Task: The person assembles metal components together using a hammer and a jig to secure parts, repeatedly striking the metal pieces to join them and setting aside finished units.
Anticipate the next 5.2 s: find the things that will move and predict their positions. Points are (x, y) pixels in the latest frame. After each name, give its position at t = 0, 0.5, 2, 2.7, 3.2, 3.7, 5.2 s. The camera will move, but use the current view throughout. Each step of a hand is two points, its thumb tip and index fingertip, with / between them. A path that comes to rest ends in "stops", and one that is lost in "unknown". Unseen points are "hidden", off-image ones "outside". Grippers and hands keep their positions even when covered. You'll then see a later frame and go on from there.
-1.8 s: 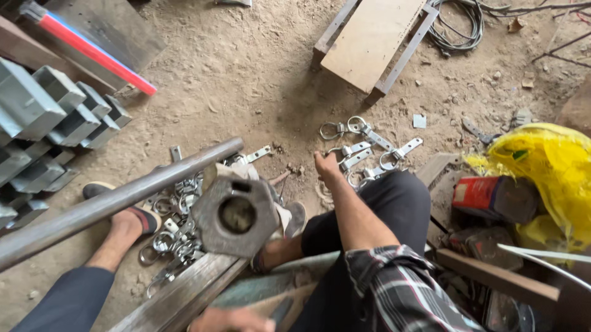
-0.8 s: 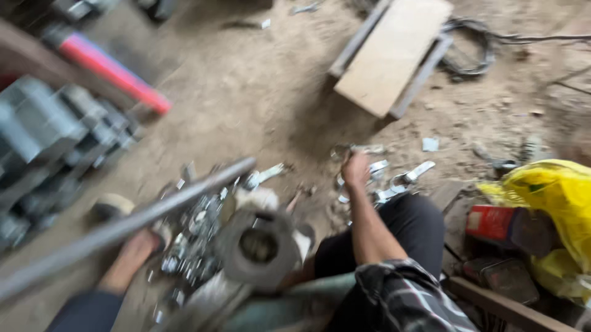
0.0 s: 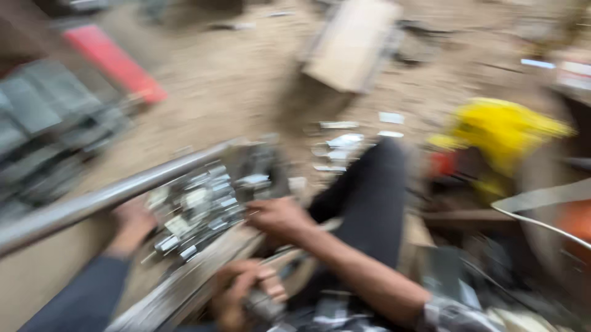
steel hammer with dark handle: (263, 304) (270, 291) (249, 316) (268, 331) (263, 330) (243, 324) (262, 318)
shiny metal strap with ring: (259, 175) (227, 210) stops
dark steel chisel: hidden (515, 146) hidden (407, 213) (378, 245) hidden (397, 251)
left hand: (247, 272)/(254, 268) (250, 293)/(252, 288) (222, 304)/(259, 288) (247, 314)/(280, 299) (237, 310)/(274, 298) (212, 298)/(256, 289) (241, 298)/(273, 287)
right hand: (250, 230)/(246, 219) (362, 163)/(371, 147) (374, 251)/(368, 233) (401, 218)/(399, 190) (373, 253)/(363, 233) (396, 266)/(387, 246) (392, 258)/(386, 238)

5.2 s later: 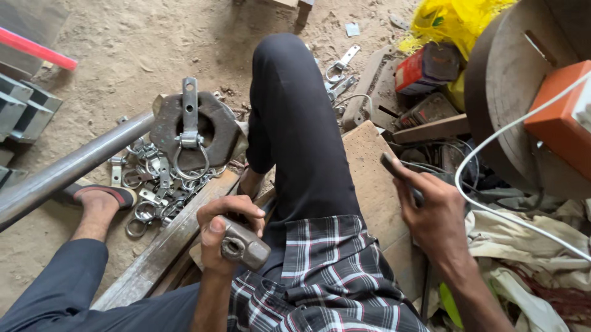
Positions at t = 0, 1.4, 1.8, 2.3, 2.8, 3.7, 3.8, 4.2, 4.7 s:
steel hammer with dark handle: (244, 243) (264, 243) (260, 229) (243, 231) (265, 194) (205, 67) (202, 71) (220, 103) (203, 101)
shiny metal strap with ring: (189, 131) (189, 131) (189, 131) (189, 131) (189, 131) (200, 126) (196, 124) (200, 136) (206, 135)
dark steel chisel: (401, 177) (374, 180) (400, 160) (521, 56) hidden hidden hidden hidden (538, 54)
left hand: (216, 224)/(259, 213) (243, 222)/(278, 214) (233, 206)/(268, 202) (210, 206)/(251, 203) (230, 167)/(263, 161) (212, 159)/(179, 132) (211, 157)/(176, 130) (214, 161)/(171, 134) (202, 164)/(189, 162)
right hand: (395, 186)/(391, 164) (370, 178)/(372, 163) (391, 164)/(396, 139) (482, 92)/(508, 65) (278, 178)/(251, 163) (243, 108)/(227, 75) (239, 112)/(222, 83) (248, 133)/(235, 107) (229, 128)/(219, 104)

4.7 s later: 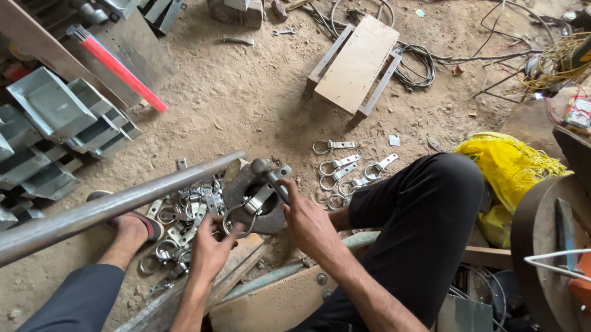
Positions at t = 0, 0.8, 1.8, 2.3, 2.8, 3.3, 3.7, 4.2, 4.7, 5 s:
steel hammer with dark handle: (271, 177) (276, 182) (315, 173) (309, 171) (312, 171) (295, 184) (297, 129) (257, 177) (275, 144) (250, 184)
shiny metal strap with ring: (256, 202) (232, 207) (223, 183) (227, 189) (233, 191) (220, 204) (223, 200) (223, 206) (223, 198) (221, 203)
left hand: (243, 227)/(230, 221) (196, 213)/(206, 213) (192, 205)/(211, 194) (194, 205)/(211, 188) (202, 200)/(218, 196) (208, 212)/(210, 211) (209, 211)/(211, 212) (212, 214)/(212, 213) (211, 209)/(209, 212) (210, 210)/(207, 208)
right hand: (284, 206)/(283, 183) (281, 205)/(282, 198) (285, 195)/(298, 175) (283, 196)/(303, 189) (299, 187)/(309, 190) (302, 202)/(308, 207) (294, 182)/(294, 177) (267, 199)/(277, 200) (282, 180)/(288, 185) (262, 210)/(273, 205)

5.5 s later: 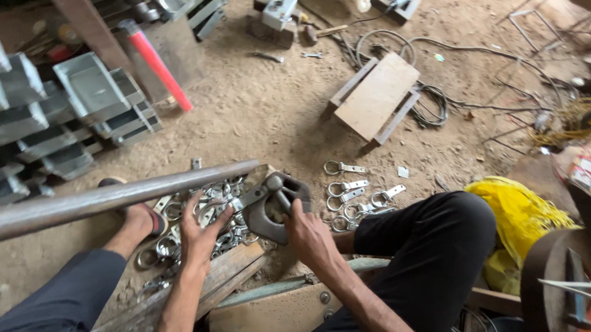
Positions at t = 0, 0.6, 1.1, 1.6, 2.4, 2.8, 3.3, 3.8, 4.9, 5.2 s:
steel hammer with dark handle: (277, 192) (276, 190) (303, 170) (267, 194) (264, 195) (260, 199) (328, 168) (262, 197) (267, 196) (305, 173)
shiny metal strap with ring: (244, 200) (234, 208) (251, 197) (245, 200) (243, 203) (244, 203) (251, 198) (243, 201) (246, 199) (253, 194)
left hand: (231, 209)/(202, 190) (242, 221)/(227, 193) (247, 217)/(233, 191) stops
right hand: (285, 214)/(295, 217) (292, 224)/(285, 197) (308, 210)/(311, 183) (283, 223)/(276, 196) (276, 224)/(267, 197) (274, 222)/(265, 197) (316, 220)/(329, 190) (282, 225)/(271, 200) (283, 228)/(277, 201) (311, 216)/(315, 185)

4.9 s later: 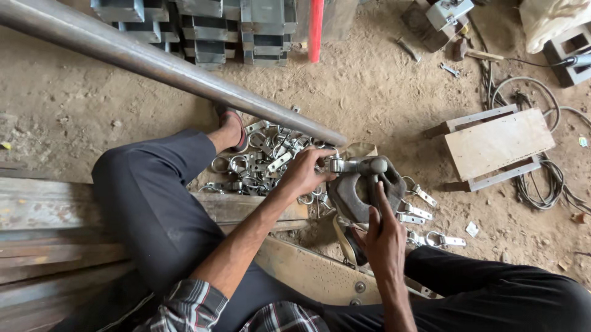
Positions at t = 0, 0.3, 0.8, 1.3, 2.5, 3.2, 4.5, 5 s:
steel hammer with dark handle: (373, 173) (437, 171) (368, 162) (472, 154) (371, 183) (414, 184) (380, 171) (373, 172)
left hand: (335, 180)/(334, 153) (334, 179)/(332, 153) (336, 179)/(333, 151) (335, 177)/(334, 150) (337, 178)/(335, 150) (342, 176)/(339, 159) (327, 165)/(335, 152) (340, 165)/(329, 148)
right hand: (372, 209)/(379, 183) (419, 213)/(440, 187) (371, 200)/(372, 176) (435, 206)/(466, 183) (367, 216)/(373, 189) (401, 220)/(417, 198) (376, 201)/(388, 177) (369, 205)/(378, 180)

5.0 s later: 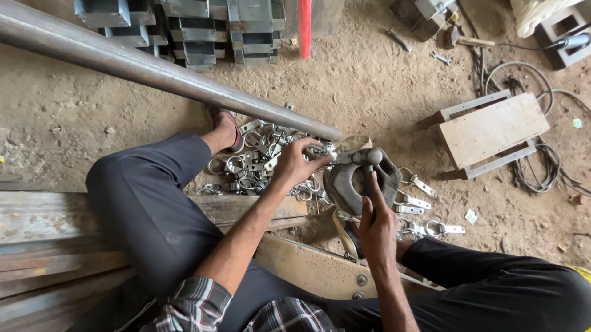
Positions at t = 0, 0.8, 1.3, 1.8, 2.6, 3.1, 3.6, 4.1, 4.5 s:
steel hammer with dark handle: (367, 164) (366, 168) (437, 157) (371, 164) (365, 165) (457, 148) (366, 162) (415, 151) (372, 164)
shiny metal strap with ring: (334, 158) (336, 160) (344, 157) (339, 158) (340, 160) (346, 159) (342, 160) (347, 160) (336, 161)
right hand: (364, 197)/(373, 171) (364, 201)/(373, 175) (407, 199)/(429, 177) (370, 199)/(377, 172) (365, 202)/(370, 174) (429, 199)/(454, 171) (374, 195)/(374, 170) (395, 192)/(408, 165) (374, 195)/(380, 168)

